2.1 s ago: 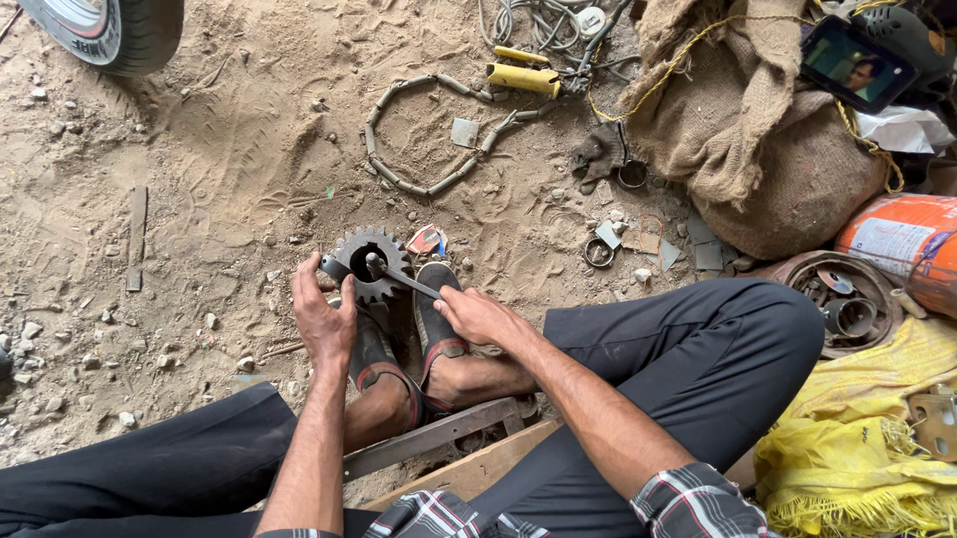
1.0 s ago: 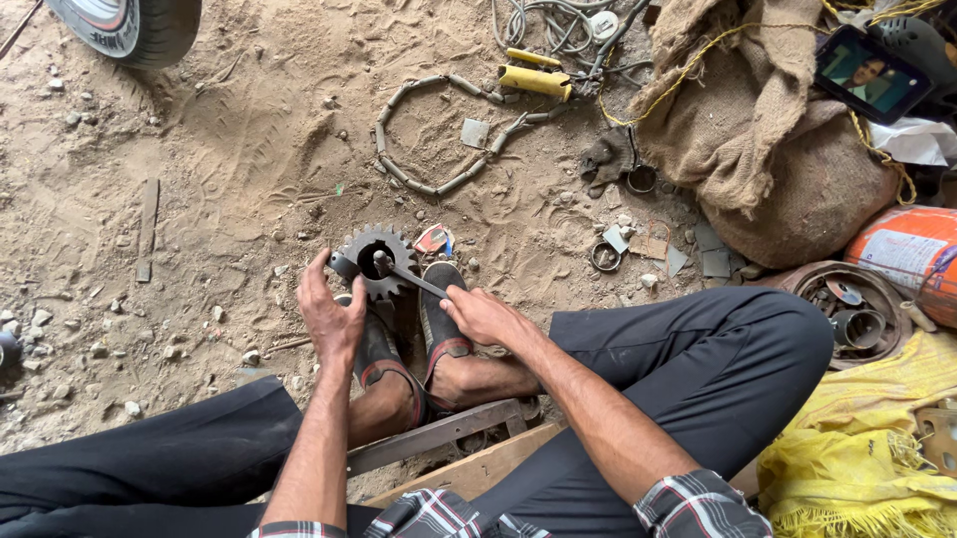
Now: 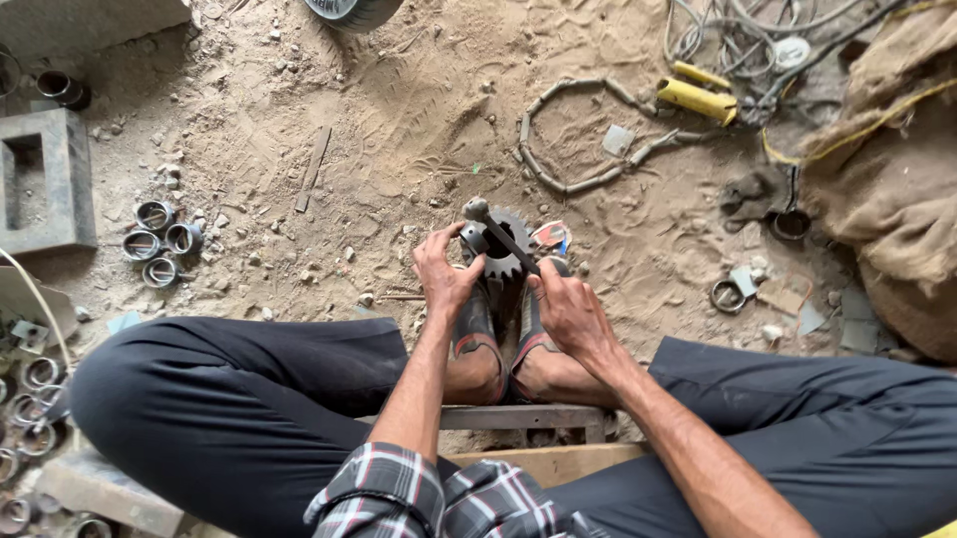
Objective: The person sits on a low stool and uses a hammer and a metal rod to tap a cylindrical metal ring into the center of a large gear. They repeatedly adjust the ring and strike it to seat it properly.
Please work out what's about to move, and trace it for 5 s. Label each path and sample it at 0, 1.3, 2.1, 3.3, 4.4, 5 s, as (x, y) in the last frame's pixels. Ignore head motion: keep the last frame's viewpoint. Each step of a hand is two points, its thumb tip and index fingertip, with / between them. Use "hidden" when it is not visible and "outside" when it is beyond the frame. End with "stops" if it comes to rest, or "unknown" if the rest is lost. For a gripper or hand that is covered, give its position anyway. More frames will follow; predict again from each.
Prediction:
small metal hammer: (516, 250) (510, 252) (519, 268) (546, 291) (538, 277) (545, 283)
cylindrical metal ring: (474, 238) (464, 235) (446, 202) (535, 229) (498, 228) (526, 217)
left hand: (483, 261)/(462, 229) (474, 255)/(449, 217) (468, 211)/(429, 191) (570, 228)/(520, 196) (522, 219)/(485, 206) (548, 225)/(522, 199)
right hand: (531, 275)/(543, 274) (527, 282)/(539, 273) (540, 291)/(549, 298) (543, 297)/(550, 298) (553, 299)/(559, 302) (556, 298)/(562, 303)

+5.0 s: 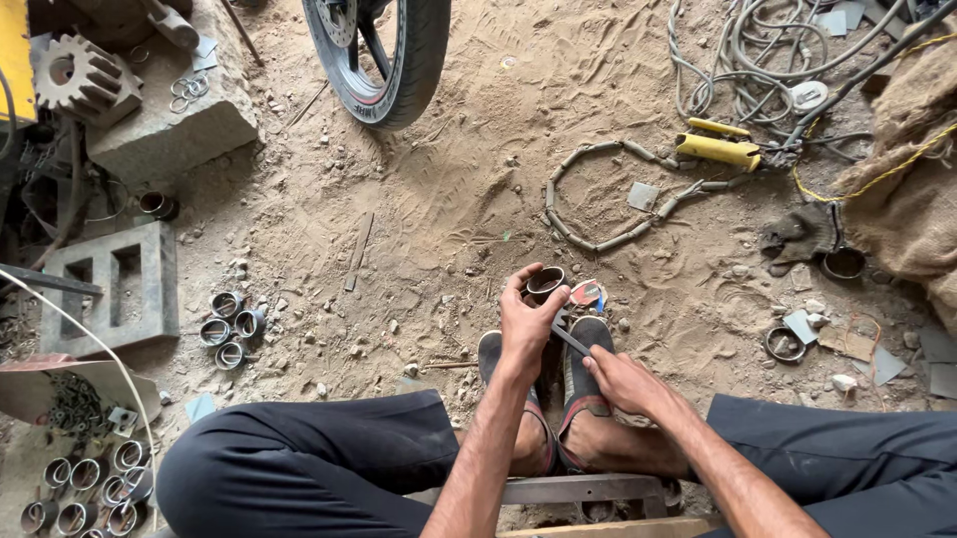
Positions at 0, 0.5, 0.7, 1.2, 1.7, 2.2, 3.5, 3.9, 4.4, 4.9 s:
small metal hammer: (574, 344) (576, 349) (579, 351) (580, 352) (577, 349) (577, 353) (557, 337) (564, 333) (608, 275) (598, 281)
cylindrical metal ring: (546, 282) (575, 264) (586, 269) (583, 269) (584, 272) (584, 273) (533, 266) (516, 263) (515, 306) (520, 306)
left hand: (567, 289)/(542, 265) (590, 293)/(533, 235) (604, 291)/(544, 239) (602, 294)/(547, 238) (602, 296)/(551, 241) (603, 298)/(554, 241) (553, 275)/(518, 241) (533, 276)/(499, 245) (526, 320)/(501, 279) (529, 324)/(511, 287)
right hand: (586, 358)/(594, 364) (582, 361)/(590, 360) (581, 361)/(589, 359) (580, 361)/(588, 361) (579, 362)/(588, 361) (577, 362)/(584, 362) (577, 361)/(588, 368) (587, 355)/(597, 371) (629, 307)/(627, 318) (622, 314)/(623, 331)

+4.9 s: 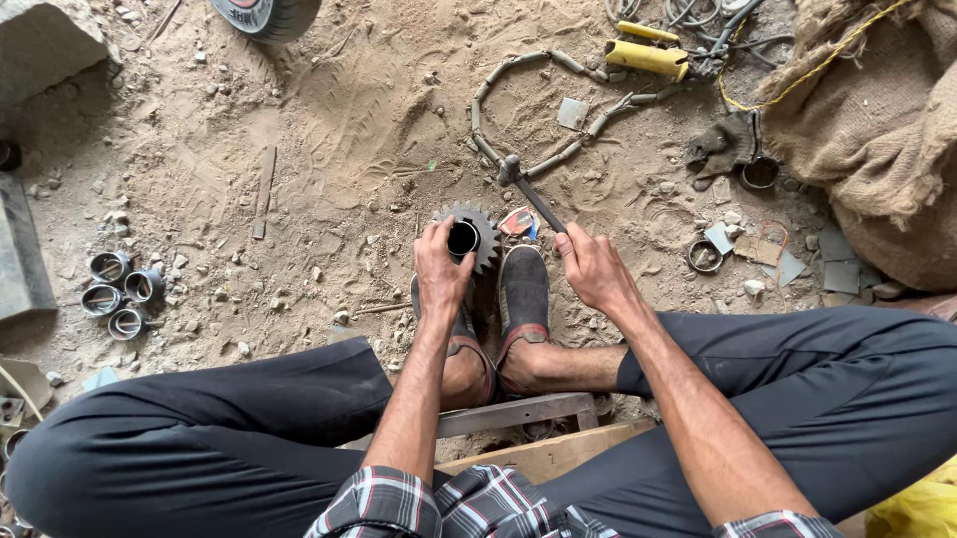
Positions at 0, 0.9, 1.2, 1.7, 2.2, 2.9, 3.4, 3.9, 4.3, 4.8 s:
small metal hammer: (538, 203) (534, 215) (535, 218) (521, 214) (521, 213) (523, 217) (522, 213) (521, 216) (519, 217) (518, 243)
cylindrical metal ring: (461, 238) (469, 238) (472, 243) (462, 234) (462, 235) (463, 233) (461, 233) (460, 233) (460, 232) (452, 197)
left hand: (472, 256)/(449, 218) (482, 257)/(463, 223) (476, 261)/(465, 224) (471, 255)/(467, 244) (482, 259)/(467, 253) (463, 274)/(463, 244) (468, 268)/(464, 253) (463, 253)/(465, 244) (460, 246)/(461, 240) (441, 206)/(425, 186)
right hand: (564, 235)/(566, 252) (555, 239)/(562, 248) (559, 249)/(564, 258) (545, 242)/(552, 253) (545, 240)/(551, 249) (549, 243)/(552, 254) (549, 242)/(552, 254) (548, 243)/(553, 254) (545, 244)/(550, 258) (541, 259)/(547, 262)

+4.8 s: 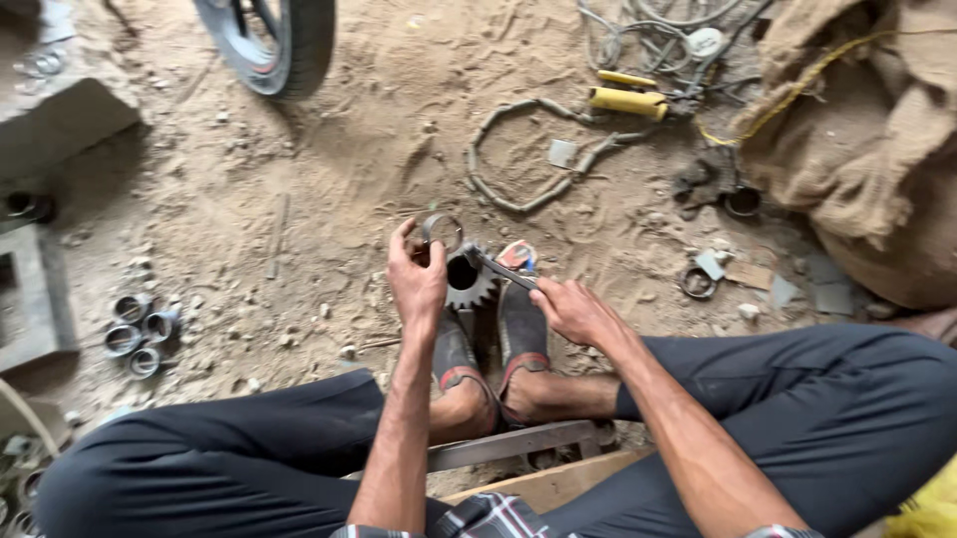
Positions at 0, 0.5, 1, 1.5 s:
cylindrical metal ring: (443, 233) (415, 241) (335, 267) hidden
left hand: (433, 242)/(418, 223) (415, 250)/(419, 247) (338, 268)/(340, 269) (423, 247)/(397, 237)
right hand: (530, 290)/(537, 293) (524, 305)/(530, 304) (520, 303)/(527, 309) (522, 320)/(535, 308)

